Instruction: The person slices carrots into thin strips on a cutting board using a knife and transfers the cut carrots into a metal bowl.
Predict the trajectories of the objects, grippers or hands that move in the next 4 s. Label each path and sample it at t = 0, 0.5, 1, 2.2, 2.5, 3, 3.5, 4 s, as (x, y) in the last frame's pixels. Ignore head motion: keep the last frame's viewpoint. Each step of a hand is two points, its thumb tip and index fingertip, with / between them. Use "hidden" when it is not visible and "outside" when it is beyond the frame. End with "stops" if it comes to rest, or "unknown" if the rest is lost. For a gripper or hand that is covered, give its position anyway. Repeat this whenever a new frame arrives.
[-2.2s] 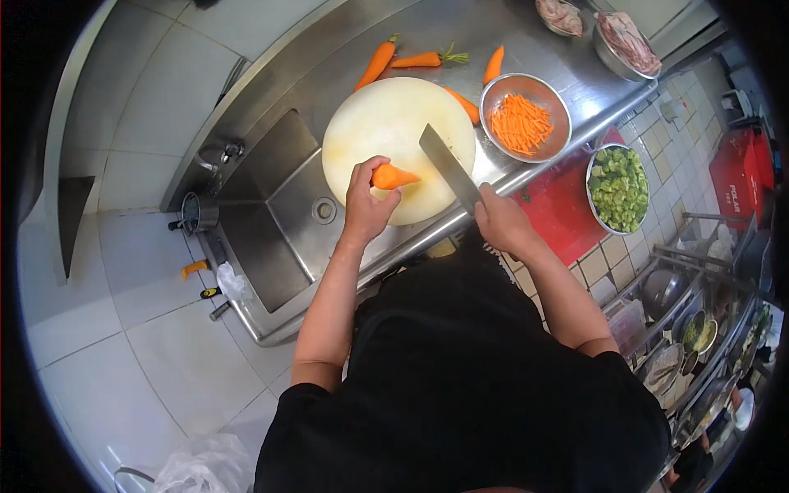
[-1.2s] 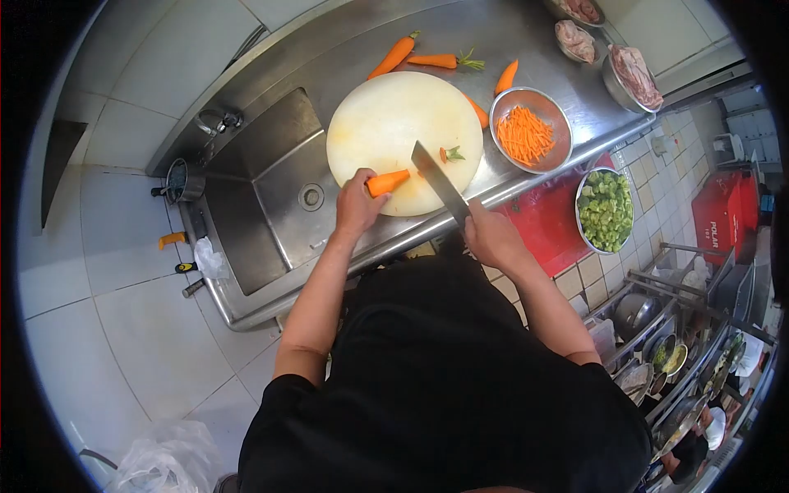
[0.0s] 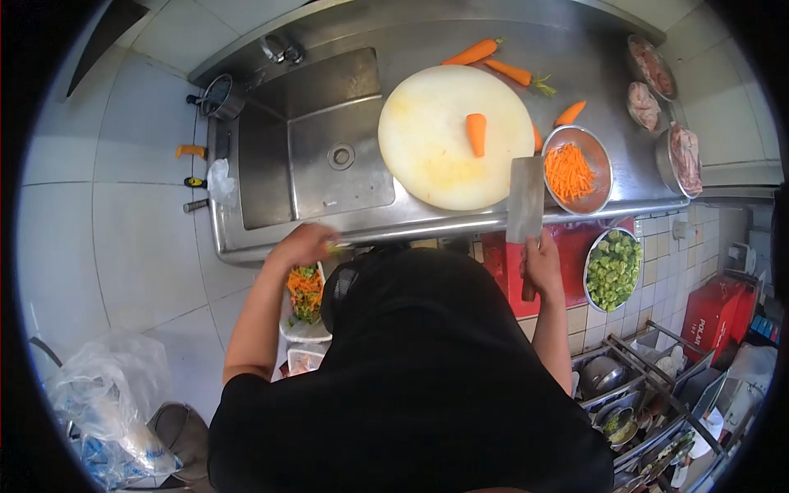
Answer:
cleaver knife: (525, 201) (529, 186) (535, 215) (475, 166) (469, 164) (467, 163) (462, 150) (460, 149)
thick carrot piece: (476, 133) (476, 133) (497, 133) (495, 178) (494, 176) (485, 173) (475, 168) (464, 171)
left hand: (331, 256)/(338, 242) (400, 177)/(406, 152) (472, 146)/(471, 129) (462, 176)/(457, 162) (462, 178)/(456, 163) (461, 178)/(454, 165) stops
right hand: (529, 235)/(528, 236) (535, 220)/(535, 220) (532, 252)/(530, 253) (495, 232)/(501, 224) (491, 234)/(496, 224) (484, 234)/(488, 225) (482, 221)/(483, 210) (475, 204)/(476, 196)

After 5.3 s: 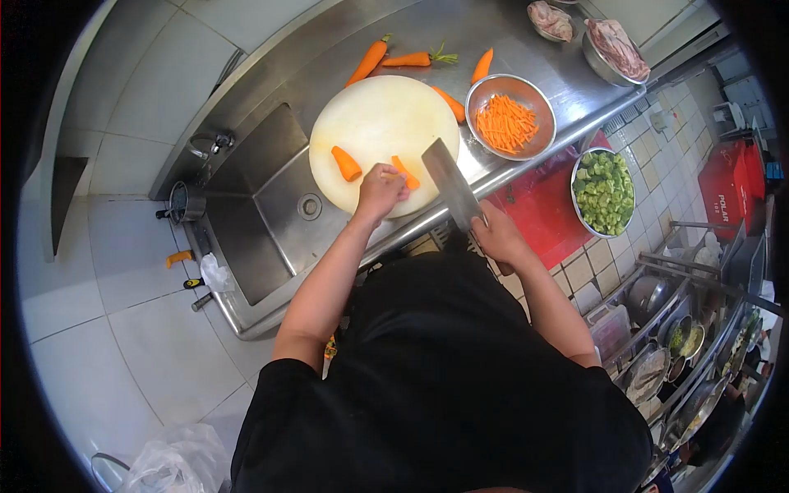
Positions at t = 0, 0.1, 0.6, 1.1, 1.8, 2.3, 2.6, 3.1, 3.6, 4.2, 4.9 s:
cleaver knife: (450, 184) (446, 185) (418, 173) (417, 175) (407, 167) (414, 174) (412, 173) (414, 172) (405, 162) (415, 174) (408, 173)
left hand: (403, 177)/(396, 172) (408, 194)/(402, 185) (407, 182)/(404, 167) (409, 182)/(406, 169) (411, 181)/(407, 168) (408, 179)/(405, 168) stops
right hand: (476, 218)/(478, 209) (474, 220)/(476, 210) (463, 208)/(462, 200) (462, 208)/(462, 202) (447, 200)/(448, 192) (454, 213)/(455, 202) (450, 208)/(451, 198) (453, 205)/(454, 197) (446, 191)/(446, 182) (451, 209)/(453, 200) (442, 206)/(447, 198)

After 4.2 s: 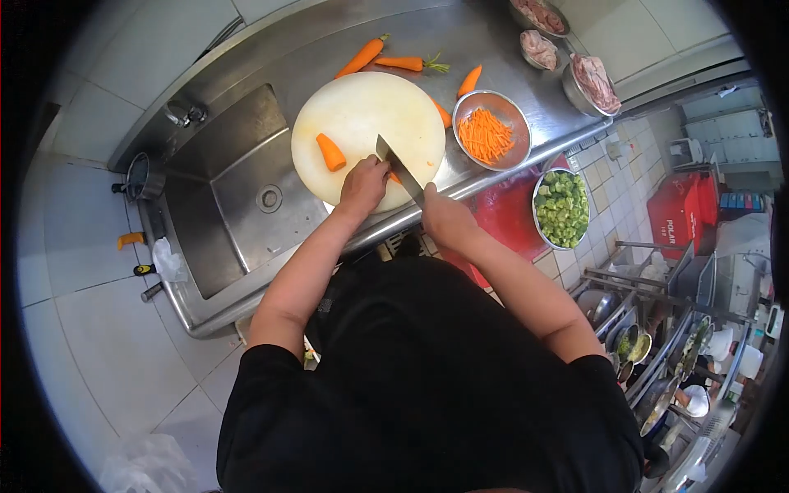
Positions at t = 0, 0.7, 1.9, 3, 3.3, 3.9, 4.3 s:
cleaver knife: (401, 171) (397, 169) (398, 173) (433, 195) (442, 186) (461, 184) (562, 196)
carrot slice cut into strips: (393, 177) (391, 175) (388, 175) (390, 168) (400, 175) (456, 143) hidden
left hand: (389, 175)/(390, 168) (388, 170)/(389, 168) (381, 168)/(383, 164) (381, 150)/(377, 149) (396, 169)/(394, 159) (452, 138)/(452, 116) (466, 98)/(468, 81)
right hand: (433, 209)/(434, 201) (428, 205)/(432, 198) (431, 211)/(433, 200) (469, 231)/(475, 226) (462, 215)/(463, 222) (468, 206)/(466, 212) (558, 230)/(553, 235)

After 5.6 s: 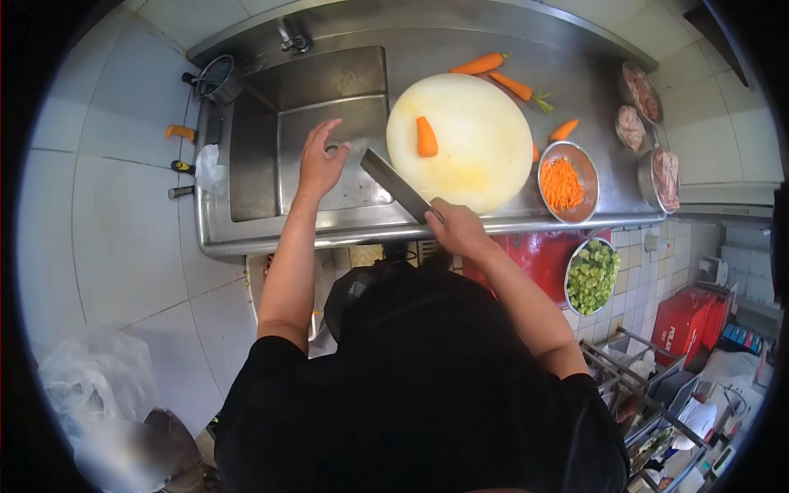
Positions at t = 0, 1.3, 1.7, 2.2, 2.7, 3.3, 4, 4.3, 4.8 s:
cleaver knife: (396, 185) (493, 206) (489, 195) (485, 192) (486, 182) (479, 189) (485, 198) (477, 190) (485, 195)
thick carrot piece: (425, 137) (466, 178) stops
left hand: (350, 147)/(341, 119) (455, 184)/(466, 165) (457, 189)/(465, 172) stops
right hand: (430, 215)/(439, 215) (498, 249)/(502, 241) (500, 252)/(504, 244) (499, 254)/(500, 243) (495, 238)/(498, 231) (491, 247)/(492, 236) (497, 258)/(500, 249) (486, 245)/(488, 240) (494, 255)/(498, 246)

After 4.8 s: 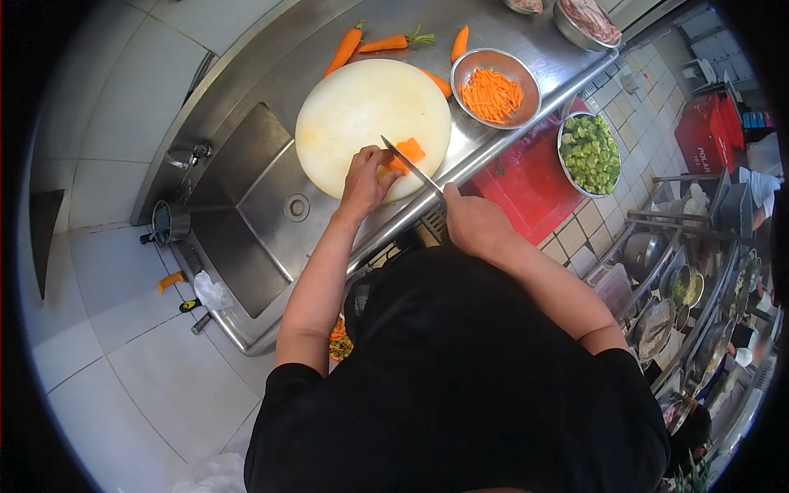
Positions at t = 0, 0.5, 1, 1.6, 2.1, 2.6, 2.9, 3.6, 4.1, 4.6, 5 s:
left hand: (399, 174)/(389, 156) (397, 176)/(389, 159) (398, 175)/(390, 156) (396, 175)/(390, 157) (398, 176)/(391, 158) (396, 174)/(389, 155) (396, 174)/(390, 154) (394, 172)/(388, 155) (388, 167)/(385, 153) (387, 166)/(386, 152) (383, 162)/(383, 152)
right hand: (458, 212)/(458, 201) (449, 198)/(448, 190) (458, 213)/(458, 201) (451, 204)/(452, 193) (445, 208)/(444, 198) (449, 209)/(450, 197) (447, 209)/(446, 197) (445, 205)/(446, 196) (442, 193)/(444, 186) (445, 206)/(446, 196) (443, 192)/(443, 184)

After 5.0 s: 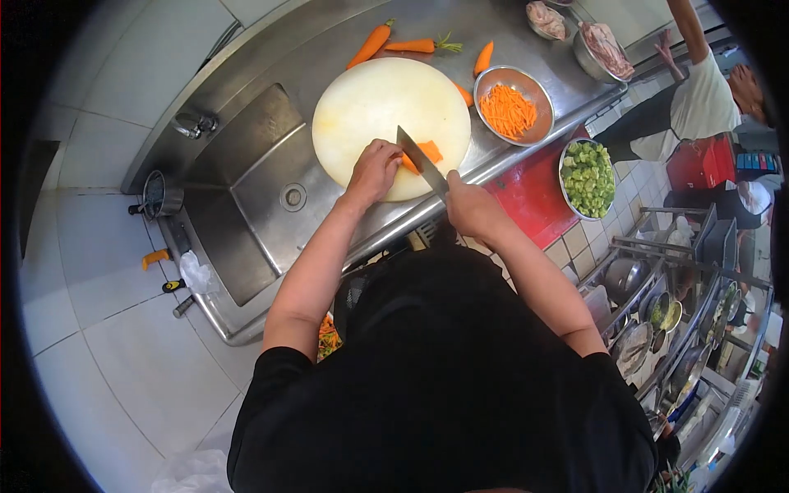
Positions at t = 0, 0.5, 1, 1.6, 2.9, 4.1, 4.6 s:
right hand: (458, 197)/(459, 189) (462, 207)/(461, 199) (452, 196)/(455, 191) (451, 204)/(451, 196) (451, 191)/(455, 186) (450, 196)/(455, 191) (447, 186)/(452, 179)

